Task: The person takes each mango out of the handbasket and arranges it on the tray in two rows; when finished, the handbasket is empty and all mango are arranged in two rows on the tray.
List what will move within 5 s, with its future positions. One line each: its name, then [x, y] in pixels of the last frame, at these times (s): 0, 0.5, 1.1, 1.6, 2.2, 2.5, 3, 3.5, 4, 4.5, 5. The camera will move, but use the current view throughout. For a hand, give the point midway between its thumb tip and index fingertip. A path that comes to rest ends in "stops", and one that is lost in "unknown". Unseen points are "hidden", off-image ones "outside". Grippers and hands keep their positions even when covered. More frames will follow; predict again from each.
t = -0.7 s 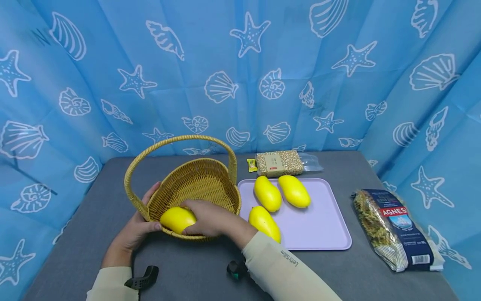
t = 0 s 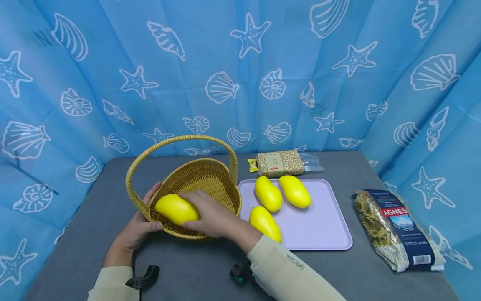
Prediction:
yellow mango: [177, 209] [180, 209] [203, 218] [228, 224] [264, 227] [287, 220] [300, 223] stops
right hand: [184, 209] [188, 209] [211, 219] [236, 225] [272, 228] [295, 221] [307, 222] stops

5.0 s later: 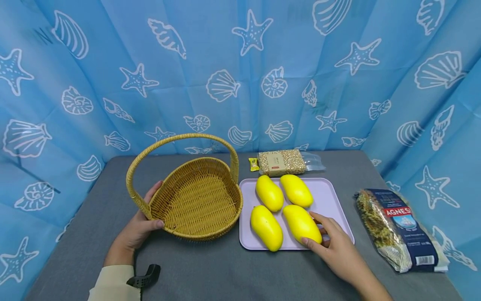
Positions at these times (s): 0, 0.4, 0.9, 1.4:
right hand: [308, 224] [309, 224] [310, 224] [315, 217]

